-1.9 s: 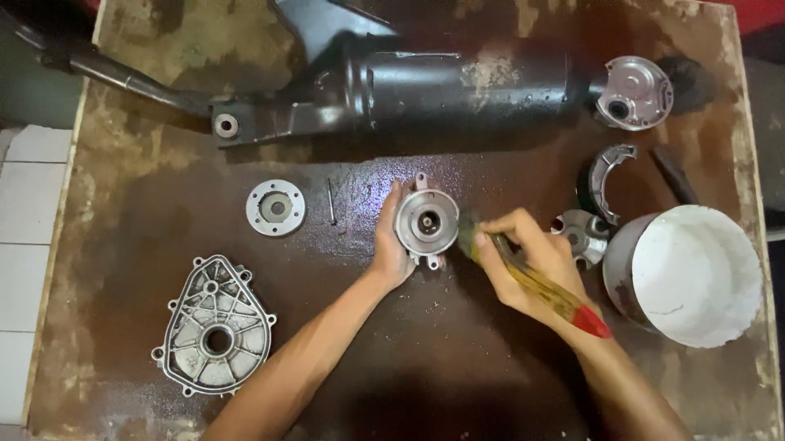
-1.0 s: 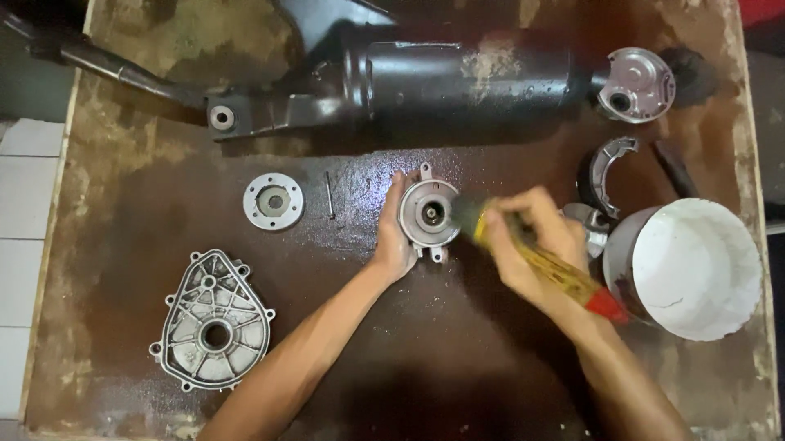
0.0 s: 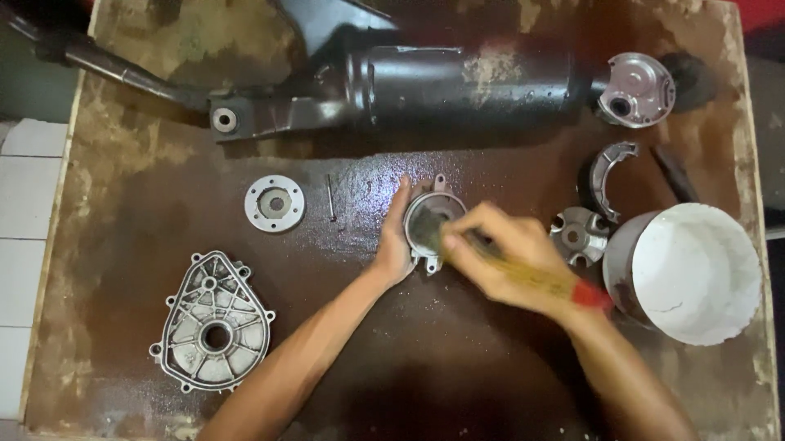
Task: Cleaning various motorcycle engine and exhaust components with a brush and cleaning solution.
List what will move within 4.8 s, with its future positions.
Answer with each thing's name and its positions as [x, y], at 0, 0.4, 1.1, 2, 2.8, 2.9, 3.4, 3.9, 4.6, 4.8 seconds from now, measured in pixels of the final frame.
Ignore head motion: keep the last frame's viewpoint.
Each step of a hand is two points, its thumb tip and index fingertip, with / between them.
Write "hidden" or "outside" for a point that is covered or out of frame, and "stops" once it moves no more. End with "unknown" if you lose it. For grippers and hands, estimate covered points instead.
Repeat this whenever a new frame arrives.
round silver metal end cap: [435, 224] [431, 227] [424, 213] [421, 215] [420, 198] [420, 202] [436, 203] [433, 204] [427, 210] [421, 207]
yellow paintbrush with red tip: [505, 265] [505, 250] [529, 259] [509, 271] [506, 261] [497, 274] [494, 269] [499, 267] [499, 277] [508, 253]
left hand: [396, 184]/[435, 184] [400, 185]/[445, 183] [389, 182]/[418, 182] [390, 185]/[430, 183] [423, 188]/[413, 175] [416, 182]/[414, 178] [409, 177]/[434, 161] [399, 186]/[424, 154] [388, 176]/[430, 179] [388, 174]/[431, 178]
right hand: [453, 229]/[460, 217] [459, 218]/[465, 208] [484, 234]/[489, 230] [487, 235]/[487, 237] [485, 239]/[493, 237] [485, 243]/[491, 239] [484, 237]/[493, 235] [484, 233]/[488, 230] [477, 245]/[479, 243] [486, 233]/[487, 233]

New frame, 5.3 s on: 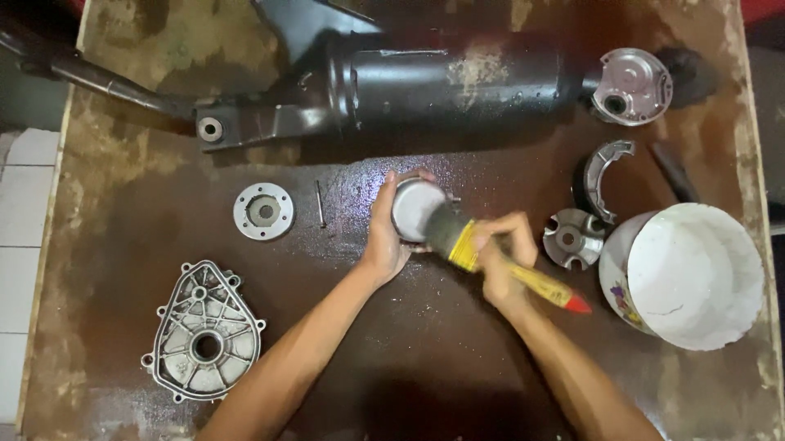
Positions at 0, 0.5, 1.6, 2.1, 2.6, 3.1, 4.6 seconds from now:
left hand: [385, 173]/[429, 180] [396, 177]/[441, 180] [393, 195]/[450, 187] [379, 186]/[441, 185] [373, 180]/[435, 184] [372, 181]/[435, 186] [388, 182]/[444, 185]

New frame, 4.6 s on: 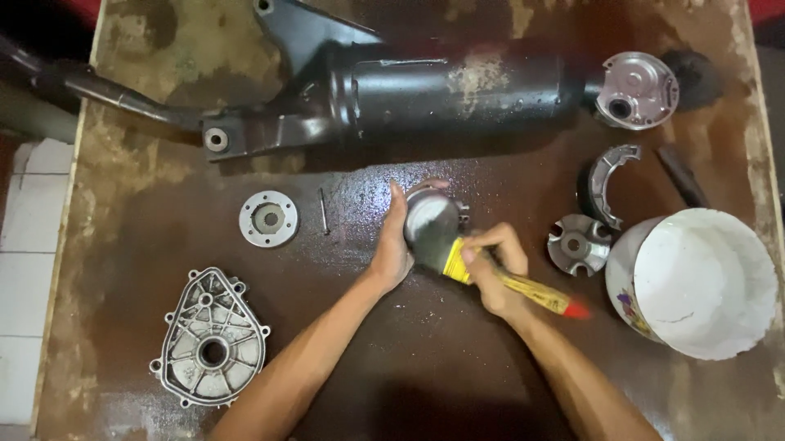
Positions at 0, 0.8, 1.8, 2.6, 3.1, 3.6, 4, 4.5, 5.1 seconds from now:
yellow paintbrush with red tip: [498, 277] [501, 264] [728, 269] [513, 255] [515, 248] [522, 256] [528, 270] [485, 271] [509, 260]
left hand: [388, 185]/[445, 187] [388, 184]/[445, 184] [388, 183]/[446, 187] [380, 190]/[440, 201] [383, 187]/[445, 191] [373, 186]/[440, 187] [380, 189]/[444, 197] [366, 184]/[434, 180] [369, 196]/[433, 183]
right hand: [476, 244]/[483, 238] [472, 234]/[481, 229] [686, 265]/[697, 258] [448, 238]/[453, 225] [460, 226]/[463, 217] [465, 235]/[468, 227] [476, 233]/[479, 228] [436, 254]/[434, 241] [478, 230]/[482, 222]

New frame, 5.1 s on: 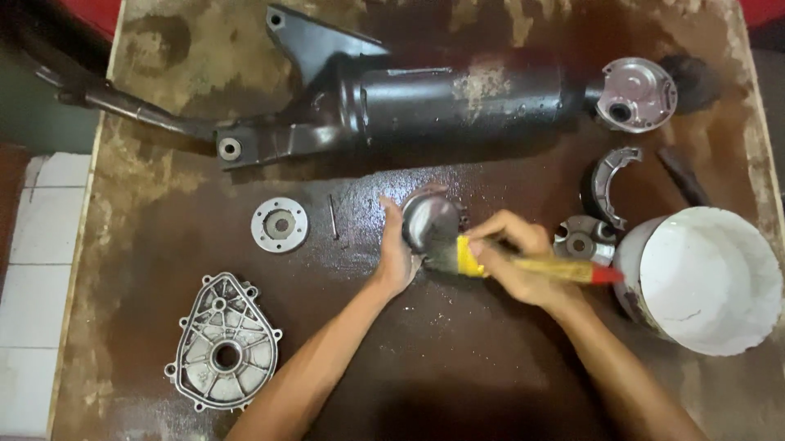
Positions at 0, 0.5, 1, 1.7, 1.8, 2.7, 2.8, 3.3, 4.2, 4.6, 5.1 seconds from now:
round silver metal end cap: [430, 222] [426, 219] [418, 211] [415, 209] [419, 211] [428, 210] [428, 211] [430, 215] [433, 218] stops
yellow paintbrush with red tip: [515, 262] [508, 270] [514, 265] [517, 263] [508, 268] [515, 234] [516, 238] [517, 239] [513, 245] [507, 245] [516, 243]
left hand: [377, 202]/[438, 189] [378, 190]/[433, 187] [371, 188]/[425, 182] [368, 186]/[422, 178] [370, 185]/[424, 176] [389, 177]/[437, 174] [392, 177]/[441, 177] [398, 183]/[443, 180] [401, 199]/[450, 189] [396, 194]/[445, 182] [401, 197]/[446, 182]
right hand: [485, 234]/[488, 226] [480, 240]/[483, 236] [483, 240]/[488, 231] [487, 235]/[493, 226] [482, 246]/[489, 238] [483, 215]/[481, 214] [490, 217]/[489, 215] [491, 219]/[488, 216] [482, 223]/[480, 220] [483, 219]/[482, 213] [495, 219]/[493, 216]

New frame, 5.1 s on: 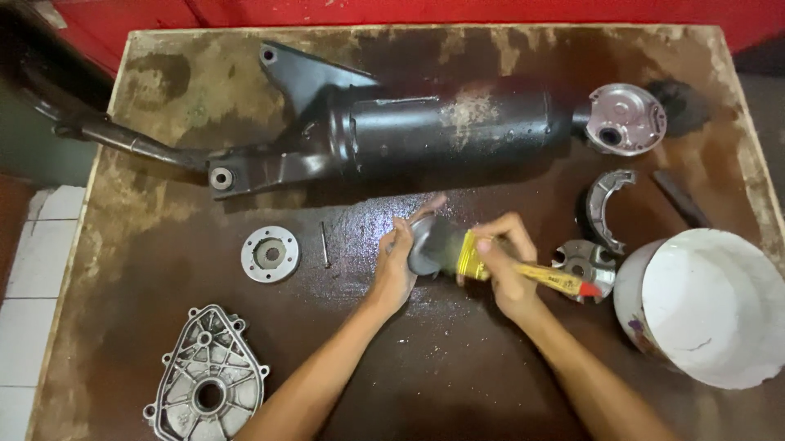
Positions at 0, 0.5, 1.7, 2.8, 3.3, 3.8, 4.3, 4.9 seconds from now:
round silver metal end cap: [429, 244] [420, 236] [414, 238] [414, 234] [413, 232] [412, 233] [418, 230] [417, 224]
left hand: [394, 220]/[440, 207] [374, 206]/[429, 204] [365, 210]/[424, 201] [370, 206]/[429, 195] [359, 205]/[414, 177] [371, 199]/[424, 188] [399, 210]/[432, 191] [407, 218]/[426, 186]
right hand: [489, 242]/[486, 239] [474, 247]/[474, 240] [481, 246]/[477, 243] [480, 244]/[480, 240] [475, 249]/[471, 246] [476, 249]/[473, 243] [481, 236]/[479, 227] [482, 233]/[482, 226]

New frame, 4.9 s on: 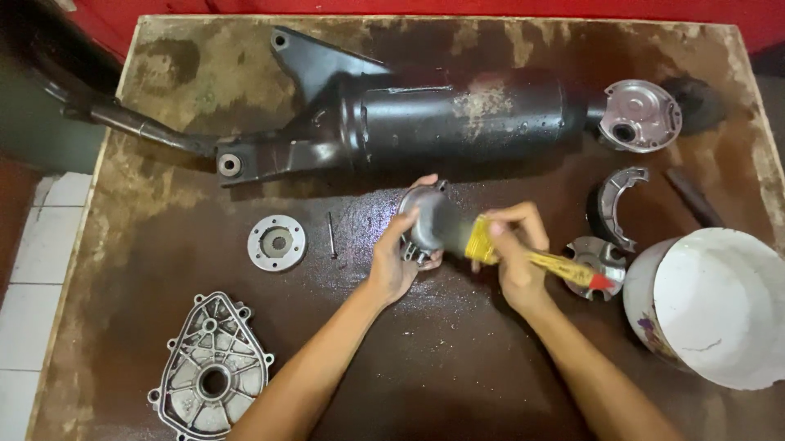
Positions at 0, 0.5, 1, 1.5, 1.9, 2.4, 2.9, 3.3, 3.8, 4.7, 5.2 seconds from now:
round silver metal end cap: [424, 219] [435, 216] [427, 222] [429, 216] [434, 228] [431, 230] [426, 229] stops
yellow paintbrush with red tip: [520, 254] [520, 256] [524, 255] [630, 322] [771, 309] [519, 248] [530, 243] [516, 278] [501, 286] [502, 259] [509, 263]
left hand: [415, 212]/[435, 181] [418, 210]/[432, 181] [391, 206]/[437, 183] [373, 186]/[435, 180] [387, 198]/[451, 192] [402, 202]/[445, 207] [400, 203]/[439, 204] [395, 206]/[435, 202] [399, 208]/[439, 202] [398, 206]/[439, 201] [393, 203]/[433, 202]
right hand: [490, 229]/[490, 223] [484, 230]/[484, 229] [493, 228]/[493, 224] [550, 281]/[552, 273] [725, 294]/[733, 291] [467, 231]/[467, 219] [479, 223]/[481, 218] [490, 243]/[492, 242] [472, 253]/[475, 252] [479, 238]/[475, 231] [483, 243]/[482, 241]

